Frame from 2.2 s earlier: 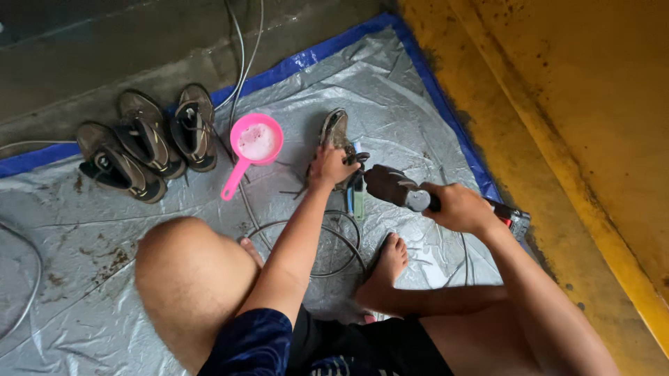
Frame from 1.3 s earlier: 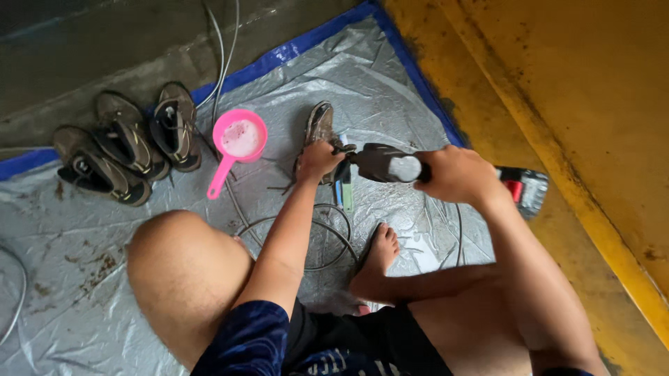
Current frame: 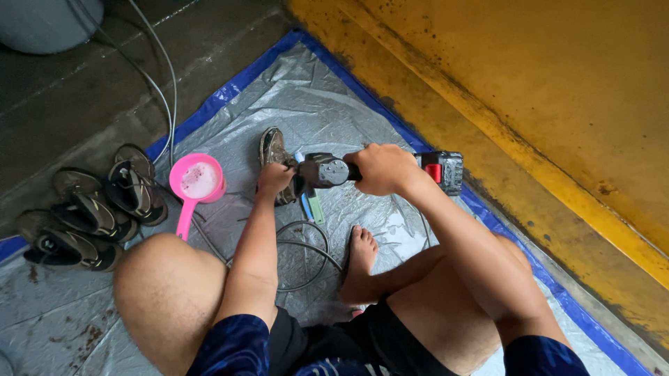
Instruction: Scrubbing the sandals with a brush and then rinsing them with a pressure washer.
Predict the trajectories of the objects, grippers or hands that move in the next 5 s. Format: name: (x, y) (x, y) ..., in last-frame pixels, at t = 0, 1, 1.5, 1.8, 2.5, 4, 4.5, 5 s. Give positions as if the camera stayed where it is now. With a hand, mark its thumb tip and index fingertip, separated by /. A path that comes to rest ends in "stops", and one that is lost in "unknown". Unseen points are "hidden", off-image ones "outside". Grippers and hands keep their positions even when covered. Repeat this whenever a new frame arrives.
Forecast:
brown hiking boot: (275, 157) (269, 157) (265, 167) (258, 175) (252, 165) (246, 135) (253, 137) (247, 136)
black cordless pressure washer: (343, 171) (331, 172) (314, 186) (312, 179) (281, 179) (283, 180) (283, 188) (288, 166)
left hand: (295, 164)/(287, 178) (282, 160)/(279, 160) (259, 160)/(260, 158) (242, 171)/(243, 168) (255, 172)/(252, 177) (254, 155)/(251, 144) (254, 161)/(251, 150) (251, 174)/(245, 170)
right hand: (358, 185)/(351, 172) (349, 186)/(343, 172) (332, 194)/(310, 178) (331, 185)/(308, 171) (298, 179)/(283, 175) (292, 186)/(286, 180) (294, 191)/(292, 189) (303, 177)/(295, 169)

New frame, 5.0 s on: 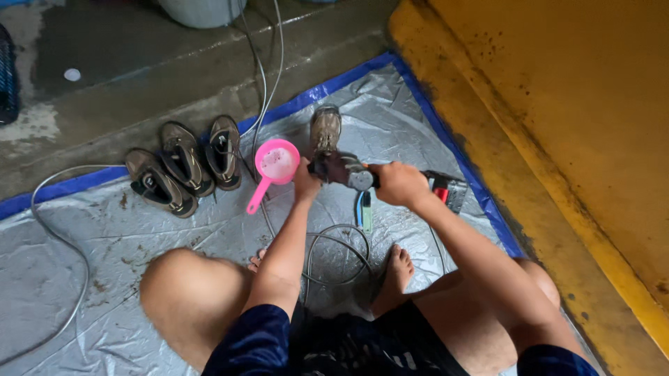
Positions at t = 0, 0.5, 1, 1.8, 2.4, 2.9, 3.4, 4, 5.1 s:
brown hiking boot: (325, 136) (328, 156) (319, 175) (331, 144) (335, 136) (325, 137) (330, 135) (323, 143) (317, 116)
black cordless pressure washer: (366, 175) (369, 190) (360, 208) (366, 199) (386, 186) (380, 189) (381, 188) (393, 196) (391, 181)
left hand: (318, 170)/(314, 165) (320, 178)/(312, 171) (311, 191)/(310, 188) (319, 171)/(320, 168) (316, 161)/(319, 147) (313, 160)/(306, 137) (322, 159)/(323, 161) (326, 157)/(320, 167) (309, 148)/(303, 135)
right hand: (377, 190)/(369, 180) (380, 204)/(376, 192) (369, 218)/(360, 203) (381, 211)/(368, 195) (400, 199)/(388, 181) (396, 204)/(384, 185) (397, 202)/(385, 185) (400, 212)/(393, 195) (404, 199)/(393, 178)

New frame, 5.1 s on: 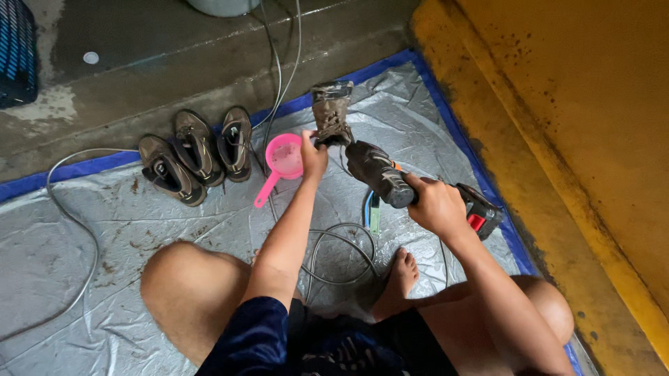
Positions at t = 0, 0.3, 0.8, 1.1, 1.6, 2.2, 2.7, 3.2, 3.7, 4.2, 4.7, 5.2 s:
brown hiking boot: (331, 113) (328, 113) (331, 107) (329, 152) (345, 155) (350, 155) (338, 161) (334, 161) (341, 154) (343, 156) stops
black cordless pressure washer: (402, 186) (401, 187) (410, 195) (438, 199) (448, 187) (423, 177) (415, 183) (400, 179) (388, 196) (400, 192) (399, 190) (404, 187)
left hand: (321, 145)/(316, 131) (316, 141)/(311, 127) (315, 135)/(312, 123) (322, 155)/(318, 147) (335, 164)/(327, 164) (362, 168)/(346, 156) (332, 157)/(333, 145) (333, 157)/(328, 145) (333, 158)/(332, 147) stops
right hand: (414, 206)/(405, 183) (413, 208)/(404, 184) (420, 213)/(410, 187) (444, 222)/(437, 193) (446, 207)/(453, 190) (428, 193)/(423, 172) (423, 201)/(418, 179) (412, 195)/(402, 176) (400, 211)/(390, 190) (409, 206)/(401, 188) (406, 206)/(403, 190) (408, 205)/(407, 186)

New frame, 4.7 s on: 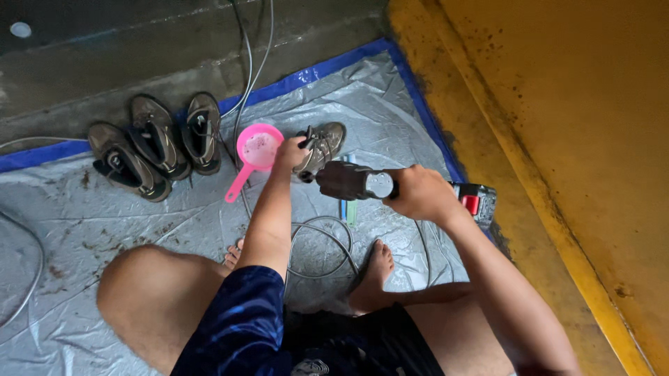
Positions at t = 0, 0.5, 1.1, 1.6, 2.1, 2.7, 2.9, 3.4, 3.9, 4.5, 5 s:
brown hiking boot: (320, 149) (319, 150) (319, 149) (319, 149) (324, 147) (314, 144) (311, 148) (313, 145) (318, 140) (316, 139) (311, 136)
black cordless pressure washer: (380, 185) (385, 181) (392, 161) (404, 153) (410, 147) (422, 154) (416, 156) (400, 170) (400, 172) (403, 154) (380, 156)
left hand: (309, 149)/(307, 136) (310, 148)/(308, 136) (310, 149)/(308, 138) (308, 151)/(306, 140) (318, 155)/(315, 145) (326, 126)/(321, 111) (308, 137)/(316, 136) (323, 141)/(317, 131) (320, 135)/(317, 130) (308, 131)/(308, 106) (302, 131)/(311, 108)
right hand: (387, 201)/(384, 184) (389, 200)/(387, 180) (397, 176)/(397, 162) (401, 170)/(406, 159) (405, 166)/(413, 155) (416, 175)/(429, 167) (410, 177)/(425, 170) (398, 189)/(405, 177) (402, 191)/(404, 175) (401, 172)/(405, 152) (384, 170)/(379, 148)

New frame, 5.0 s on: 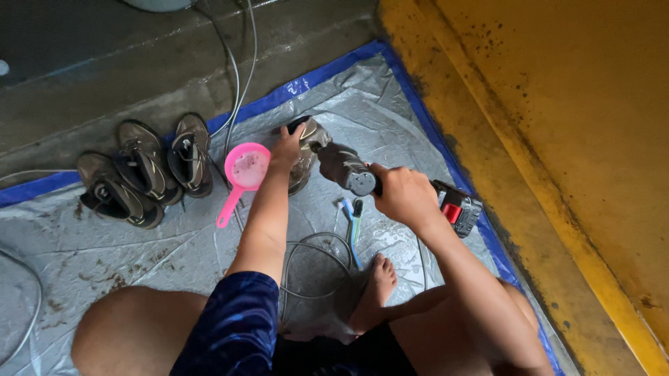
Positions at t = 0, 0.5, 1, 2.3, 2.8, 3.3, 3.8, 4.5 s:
brown hiking boot: (305, 151) (306, 153) (307, 151) (323, 154) (313, 149) stops
black cordless pressure washer: (371, 180) (388, 167) (393, 172) (436, 168) (401, 192) (382, 209) (392, 205) (405, 196)
left hand: (295, 147)/(304, 123) (297, 147)/(302, 123) (298, 149)/(302, 123) (342, 158)/(358, 161) (303, 172)/(322, 155) (312, 181)/(316, 172) (318, 179)/(318, 165) (320, 178)/(305, 157)
right hand: (376, 195)/(371, 171) (387, 186)/(390, 163) (392, 196)/(397, 181) (431, 192)/(446, 179) (402, 213)/(403, 187) (388, 226)/(382, 200) (393, 225)/(391, 197) (403, 217)/(408, 196)

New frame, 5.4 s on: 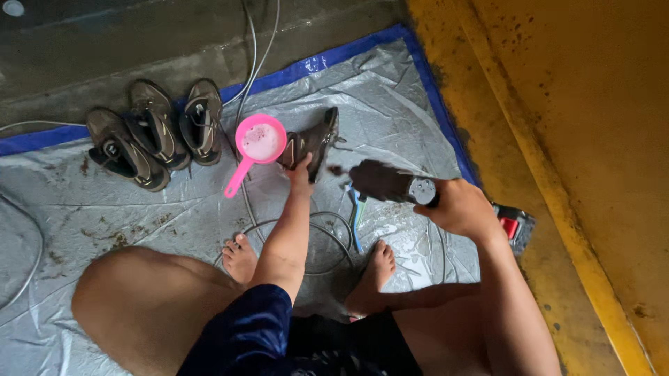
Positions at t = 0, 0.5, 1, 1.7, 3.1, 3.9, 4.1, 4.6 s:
brown hiking boot: (314, 144) (315, 146) (317, 143) (315, 162) (309, 131) (308, 131) (308, 132) (306, 139)
black cordless pressure washer: (419, 190) (414, 191) (418, 175) (420, 174) (433, 180) (401, 196) (399, 196) (422, 162)
left hand: (318, 138)/(289, 149) (308, 148)/(294, 165) (330, 171)/(315, 144) (330, 174)/(320, 150) (304, 129)/(296, 112) (305, 126)/(289, 108) (304, 127)/(288, 109) (307, 133)/(288, 116)
right hand: (415, 212)/(430, 200) (411, 210)/(419, 197) (414, 196)/(423, 181) (417, 193)/(427, 183) (416, 201)/(439, 190) (405, 216)/(400, 186) (404, 216)/(400, 189) (415, 185)/(430, 163)

